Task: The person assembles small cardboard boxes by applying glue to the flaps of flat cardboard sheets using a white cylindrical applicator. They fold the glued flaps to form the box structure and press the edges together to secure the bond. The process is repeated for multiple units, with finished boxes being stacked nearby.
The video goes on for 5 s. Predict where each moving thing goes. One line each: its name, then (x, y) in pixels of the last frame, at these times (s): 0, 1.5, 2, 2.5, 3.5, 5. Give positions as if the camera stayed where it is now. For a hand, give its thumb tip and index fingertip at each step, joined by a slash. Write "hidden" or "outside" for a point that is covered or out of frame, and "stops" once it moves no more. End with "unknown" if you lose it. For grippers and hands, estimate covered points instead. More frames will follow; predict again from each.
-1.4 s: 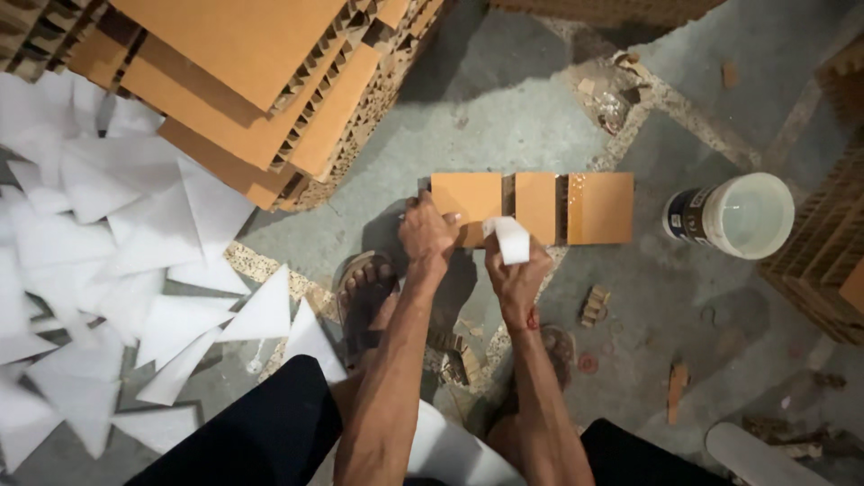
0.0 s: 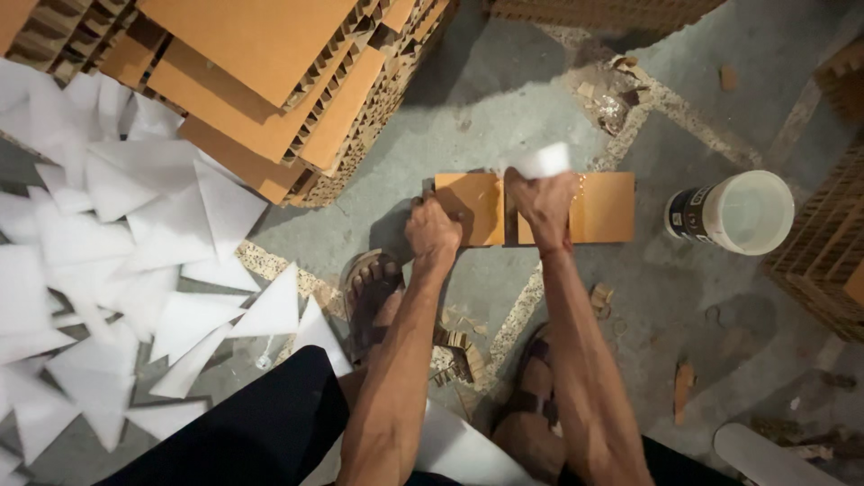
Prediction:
white foam glue applicator: (543, 163) (726, 318) (695, 290) stops
left hand: (458, 216)/(432, 196) (457, 223)/(436, 212) (448, 219)/(426, 206) (488, 203)/(468, 181) (504, 200)/(484, 171) (528, 195)/(492, 158)
right hand: (512, 166)/(520, 166) (745, 318)/(729, 302) (631, 241)/(645, 238) (561, 221)/(572, 218) (539, 214)/(555, 211) (545, 205)/(563, 206)

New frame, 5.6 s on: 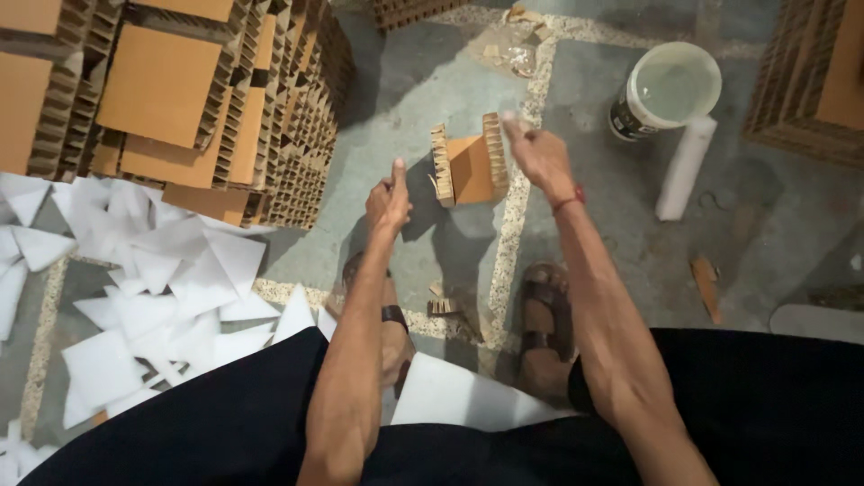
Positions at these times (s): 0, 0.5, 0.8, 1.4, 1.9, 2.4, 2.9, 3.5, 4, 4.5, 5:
three-panel honeycomb cardboard piece: (468, 167) (476, 161) (486, 136) (482, 179) (481, 165) stops
thin rubber band: hidden hidden hidden hidden hidden (596, 229) (503, 183) (470, 171) (467, 174) (472, 182) (472, 208)
left hand: (400, 160)/(403, 189) (456, 165)/(437, 161) (455, 182)/(444, 163) (467, 236)/(429, 215) (544, 285)/(560, 257) (584, 241)/(570, 206) (440, 178)/(459, 175) (398, 168)/(408, 112) (410, 170)/(414, 146) (438, 181)/(438, 178) (451, 219)/(440, 220)
right hand: (504, 115)/(518, 145) (493, 163)/(517, 161) (515, 169)/(531, 150) (526, 226)/(533, 209) (633, 252)/(640, 251) (616, 228)/(624, 235) (597, 163)/(594, 152) (522, 140)/(519, 127) (507, 175)/(518, 133) (497, 177)/(501, 156) (492, 187)/(506, 163)

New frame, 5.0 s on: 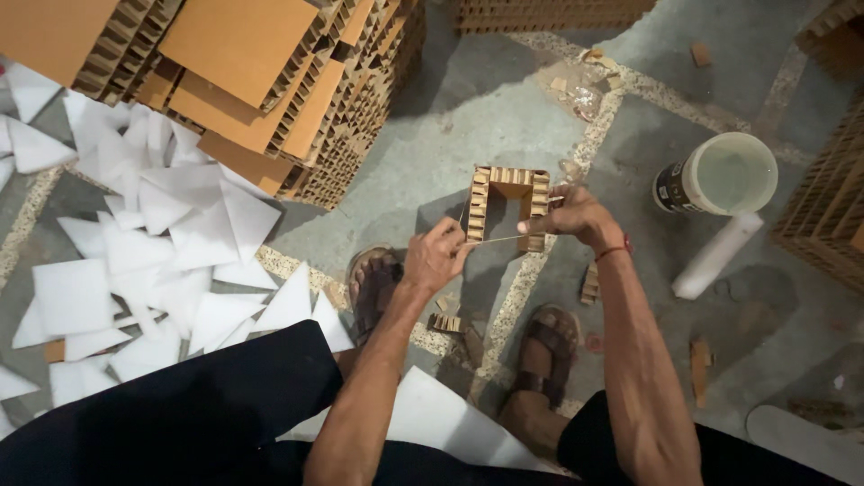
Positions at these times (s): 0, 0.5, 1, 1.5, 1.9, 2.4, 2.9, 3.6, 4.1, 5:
three-panel honeycomb cardboard piece: (509, 203) (505, 202) (523, 203) (526, 203) (525, 203) (515, 215) (515, 215) (511, 210) (511, 220) (516, 219)
thin rubber band: (497, 240) (499, 242) hidden hidden hidden (515, 248) (519, 216) (514, 215) (515, 218) (518, 223)
left hand: (475, 246)/(463, 243) (460, 279)/(453, 246) (540, 210)/(482, 142) (542, 208)/(488, 140) (541, 212)/(489, 145) (512, 255)/(473, 207) (504, 208)/(488, 202) (501, 201)/(488, 197) (504, 219)/(488, 212) (499, 225)/(478, 231)
right hand: (524, 226)/(539, 205) (522, 231)/(542, 199) (531, 232)/(540, 203) (548, 251)/(544, 237) (542, 245)/(547, 235) (526, 249)/(539, 237) (520, 223)/(574, 184) (515, 217)/(564, 176) (509, 228)/(568, 195) (528, 229)/(585, 197)

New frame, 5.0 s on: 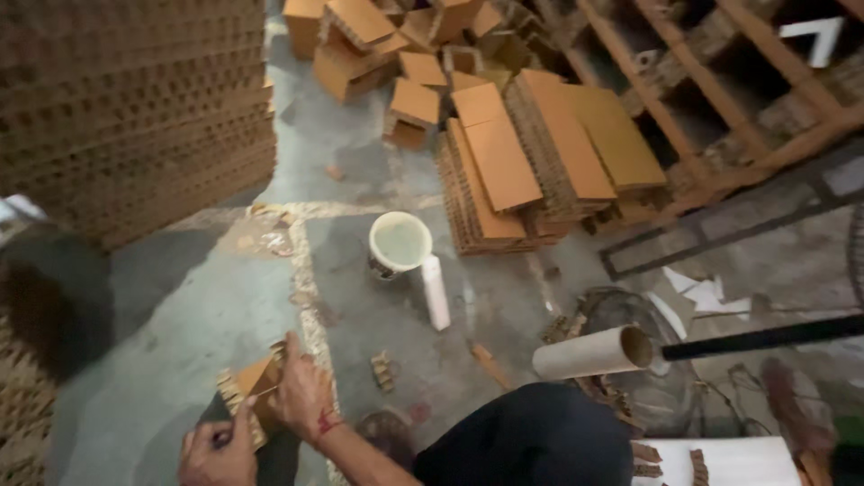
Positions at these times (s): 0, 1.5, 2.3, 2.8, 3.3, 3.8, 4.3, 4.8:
three-panel honeycomb cardboard piece: (259, 389) (244, 400) (257, 380) (259, 394) (341, 83) hidden hidden hidden
thin rubber band: (265, 390) (244, 394) (264, 365) hidden hidden hidden hidden hidden
three-panel honeycomb cardboard piece: outside outside outside outside outside outside outside (215, 403)
left hand: (247, 408)/(230, 431) (223, 407)/(200, 428) (162, 412)/(162, 427) (209, 417)/(209, 429) (180, 429)/(178, 435) (222, 392)/(219, 401) (200, 406)/(214, 407) outside/(198, 452)
right hand: (273, 390)/(298, 330) (251, 392)/(276, 333) (279, 389)/(299, 358) (269, 382)/(285, 364) (281, 154)/(297, 142) outside outside outside/(110, 461)

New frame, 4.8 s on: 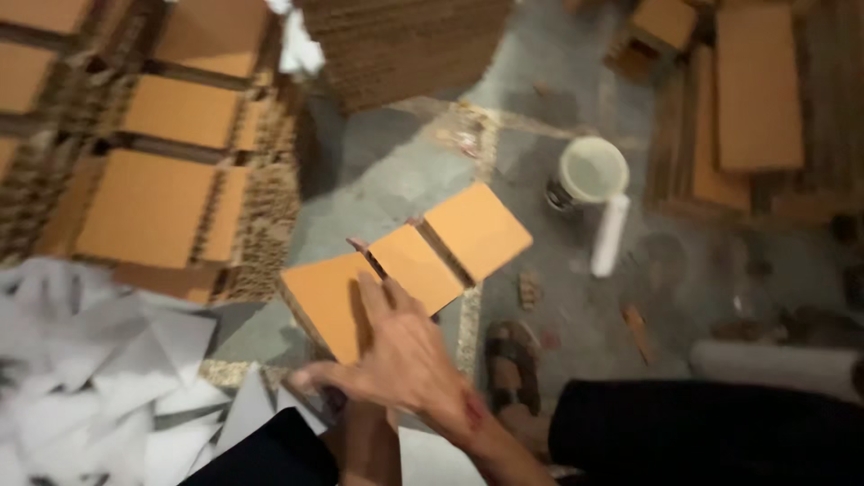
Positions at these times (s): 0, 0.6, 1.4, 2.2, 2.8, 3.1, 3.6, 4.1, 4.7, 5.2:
white foam glue applicator: (609, 235) (624, 249) (666, 168) (626, 228) (529, 228) (513, 228) (472, 213) (475, 215) (492, 219) (528, 212)
three-panel honeycomb cardboard piece: (414, 267) (403, 286) (414, 274) (442, 222) (449, 224) (446, 222) (441, 217) (441, 217) (442, 218) (430, 225)
left hand: (356, 316)/(379, 295) (366, 295)/(382, 284) (458, 305)/(427, 289) (443, 280)/(428, 259) (448, 279)/(448, 260) (444, 278)/(444, 261) (443, 281)/(442, 266) (445, 279)/(445, 260) (438, 279)/(436, 264) (426, 282)/(423, 259)
right hand: (304, 377)/(364, 270) (635, 274)/(613, 257) (650, 172)/(670, 165) (641, 232)/(628, 231) (516, 254)/(521, 234) (496, 253)/(505, 234) (451, 246)/(457, 222) (463, 239)/(467, 221) (487, 244)/(488, 222) (513, 235)/(514, 223)

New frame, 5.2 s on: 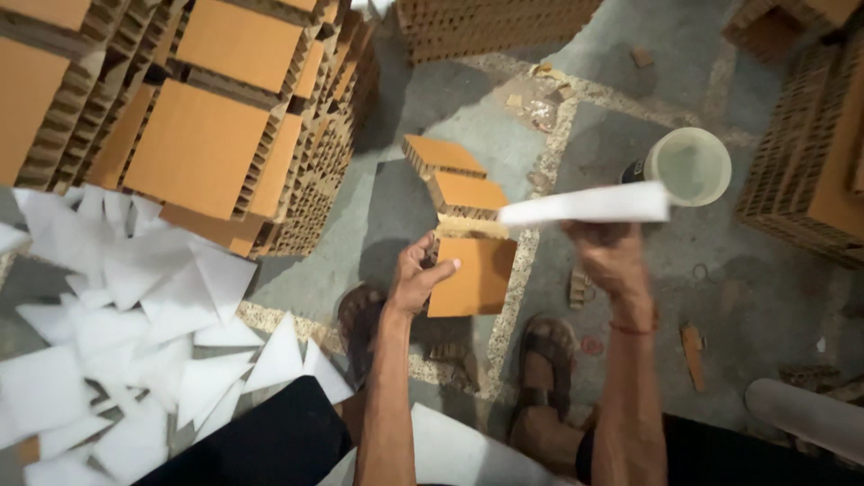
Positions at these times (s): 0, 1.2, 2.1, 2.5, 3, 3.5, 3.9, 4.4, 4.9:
white foam glue applicator: (586, 205) (739, 185) (793, 177) (706, 218) (513, 244) (505, 210) (519, 238) (515, 232) (517, 212)
three-panel honeycomb cardboard piece: (468, 196) (448, 273) (450, 248) (448, 245) (448, 246) (444, 257) (443, 251) (443, 244) (448, 252)
left hand: (456, 263)/(457, 236) (437, 238)/(391, 220) (471, 283)/(464, 209) (468, 274)/(455, 211) (452, 247)/(454, 205) (463, 281)/(453, 216) (448, 264)/(451, 206) (465, 278)/(452, 214) (451, 269)/(450, 214)
right hand: (564, 220)/(568, 206) (699, 187)/(729, 174) (776, 175)/(776, 176) (709, 222)/(703, 228) (498, 249)/(507, 232) (493, 214)/(494, 201) (508, 249)/(517, 238) (507, 245)/(516, 239) (508, 227)/(523, 217)

